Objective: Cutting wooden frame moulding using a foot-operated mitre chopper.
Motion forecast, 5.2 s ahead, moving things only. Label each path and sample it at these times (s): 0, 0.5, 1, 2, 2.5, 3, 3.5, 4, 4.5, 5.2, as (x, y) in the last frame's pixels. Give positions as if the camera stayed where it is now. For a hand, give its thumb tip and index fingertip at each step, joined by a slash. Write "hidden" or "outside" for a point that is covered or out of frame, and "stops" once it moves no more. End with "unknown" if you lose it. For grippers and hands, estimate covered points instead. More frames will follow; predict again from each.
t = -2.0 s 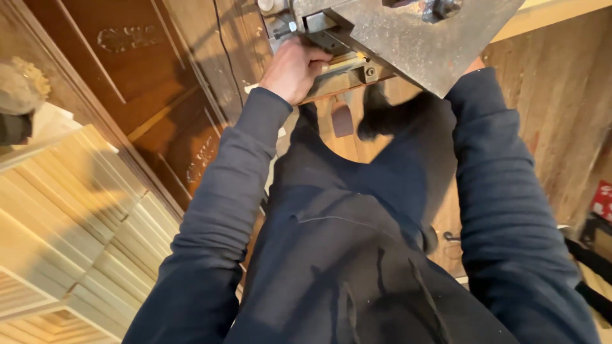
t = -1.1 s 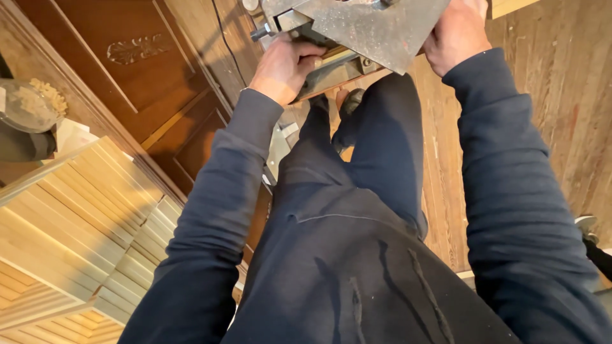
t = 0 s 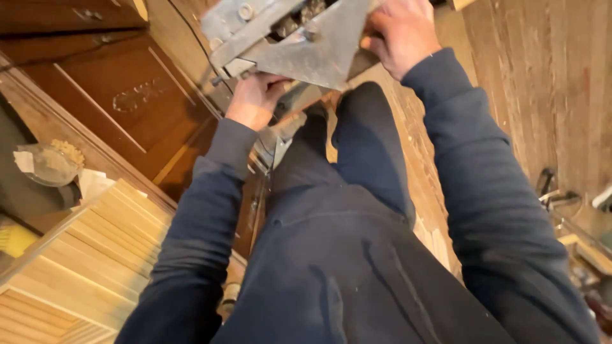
right hand: (369, 44)/(371, 35) (367, 48)/(364, 34) (373, 47)/(367, 41) (377, 48)/(369, 41) (364, 49)/(355, 31) (381, 37)/(367, 27) (390, 34)/(383, 20) (402, 40)/(393, 29) (402, 21)/(395, 7) (394, 41)/(394, 15)

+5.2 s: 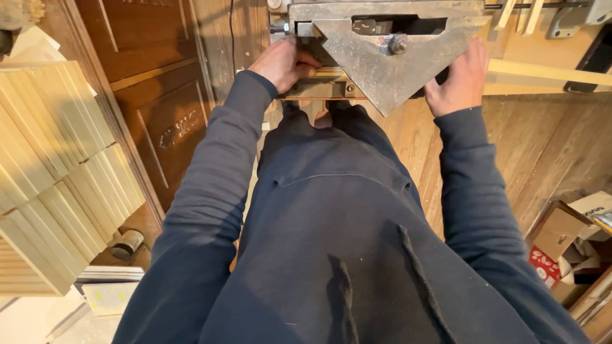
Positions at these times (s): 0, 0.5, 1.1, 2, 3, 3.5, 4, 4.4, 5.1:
short mitred wooden moulding pieces: (328, 73) (329, 71) (328, 71) (327, 71) (324, 63) (325, 61) (325, 59) (327, 62) (330, 63)
long wooden moulding strip: (540, 72) (516, 57) stops
left hand: (310, 68)/(313, 64) (310, 69)/(314, 62) (309, 69)/(311, 63) (310, 69)/(313, 63) (306, 64)/(312, 57) (311, 61)/(316, 54) (315, 56)/(317, 52) (311, 60)/(316, 53) (312, 63)/(317, 55)
right hand: (426, 67)/(438, 46) (343, 96)/(349, 97) (347, 87)/(349, 93) (383, 96)/(372, 66) (466, 58)/(456, 58) (467, 67)/(457, 66) (459, 78)/(450, 82) (461, 62)/(452, 70) (464, 64)/(450, 68)

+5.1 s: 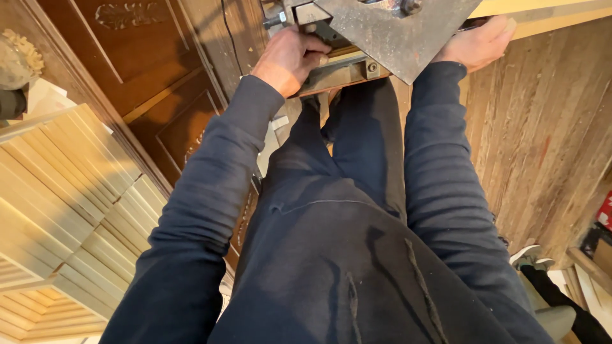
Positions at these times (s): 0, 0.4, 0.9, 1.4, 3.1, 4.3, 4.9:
short mitred wooden moulding pieces: (341, 54) (341, 56) (341, 55) (341, 56) (315, 80) (369, 169) (362, 165)
left hand: (322, 59)/(326, 48) (323, 56)/(327, 47) (324, 57)/(325, 47) (321, 57)/(324, 47) (301, 86)/(309, 77) (353, 160)/(371, 148) (361, 163)/(367, 147)
right hand: (503, 19)/(485, 25) (503, 18)/(486, 26) (504, 15)/(485, 24) (506, 17)/(487, 26) outside (381, 148)/(371, 131) (374, 150)/(364, 136)

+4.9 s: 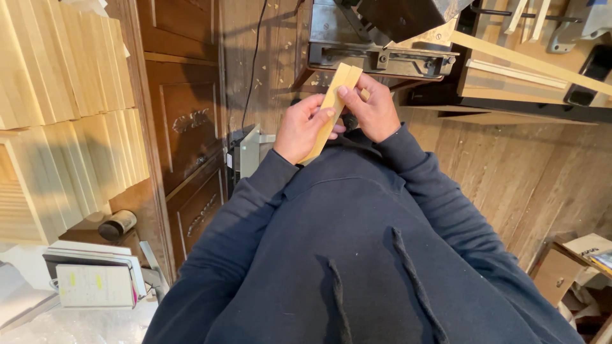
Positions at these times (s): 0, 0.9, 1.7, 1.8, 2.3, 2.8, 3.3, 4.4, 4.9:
short mitred wooden moulding pieces: (330, 111) (332, 110) (342, 101) (340, 103) (390, 113) (445, 77) (442, 76) (459, 71) (475, 36)
long wooden moulding strip: (535, 65) (535, 65) (535, 65) (535, 65) (535, 65) (535, 65) (585, 43) outside outside
small pencil-like wooden stick: (365, 95) (366, 93) (379, 76) (400, 82) (460, 116) (508, 81) (538, 63) hidden (549, 42)
left hand: (330, 109)/(337, 102) (332, 108)/(337, 98) (338, 115)/(336, 117) (331, 117)/(324, 117) (404, 116)/(401, 114) (460, 78)/(461, 71) (450, 78)/(449, 76) (467, 75)/(470, 66) (486, 40)/(489, 33)
right hand: (343, 89)/(337, 83) (345, 90)/(337, 83) (369, 82)/(360, 83) (406, 72)/(393, 81) (451, 108)/(434, 113) (483, 82)/(477, 74) (548, 44)/(539, 53) outside (537, 33)/(519, 31)

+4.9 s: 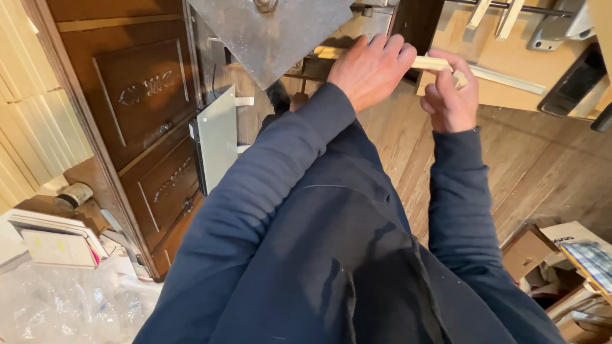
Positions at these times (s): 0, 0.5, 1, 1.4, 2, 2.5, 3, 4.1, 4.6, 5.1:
short mitred wooden moulding pieces: (382, 58) (375, 58) (377, 61) (368, 54) (377, 56) (386, 62) (391, 60) (392, 57) (389, 55) (395, 48)
small pencil-like wooden stick: (459, 79) (456, 68) (474, 40) (382, 29) (394, 24) (441, 60) (432, 59) (441, 56) (495, 46) (483, 70)
left hand: (397, 63)/(400, 56) (389, 75)/(378, 55) (374, 79)/(360, 64) (371, 80)/(361, 54) (374, 71)/(360, 58) (363, 68)/(378, 45) (377, 62)/(371, 42) (373, 63)/(369, 52) (368, 50)/(364, 41) (371, 48)/(368, 42)
right hand: (445, 69)/(434, 57) (437, 55)/(434, 55) (464, 50)/(465, 34) (378, 41)/(389, 28) (388, 33)/(385, 29) (424, 54)/(421, 46) (411, 62)/(408, 56) (419, 57)/(415, 53) (475, 36)/(464, 35) (467, 63)/(462, 57)

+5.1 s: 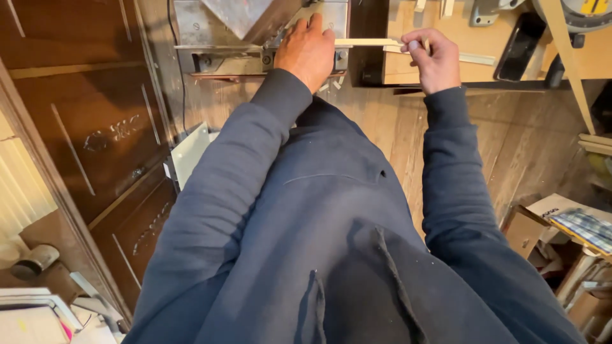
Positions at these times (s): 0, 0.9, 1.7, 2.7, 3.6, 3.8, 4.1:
short mitred wooden moulding pieces: (346, 42) (346, 40) (349, 40) (342, 35) (341, 23) (347, 23) hidden
small pencil-like wooden stick: (427, 46) (389, 43) (431, 51) (383, 38) (440, 11) (383, 4) hidden
left hand: (324, 44)/(321, 41) (326, 43)/(324, 37) (328, 46)/(325, 42) (325, 40)/(322, 38) (323, 29)/(319, 16) (329, 38)/(323, 33) (331, 42)/(329, 44)
right hand: (411, 42)/(405, 39) (394, 37)/(393, 38) (411, 43)/(406, 35) (390, 33)/(390, 32) outside outside (356, 14)/(363, 21)

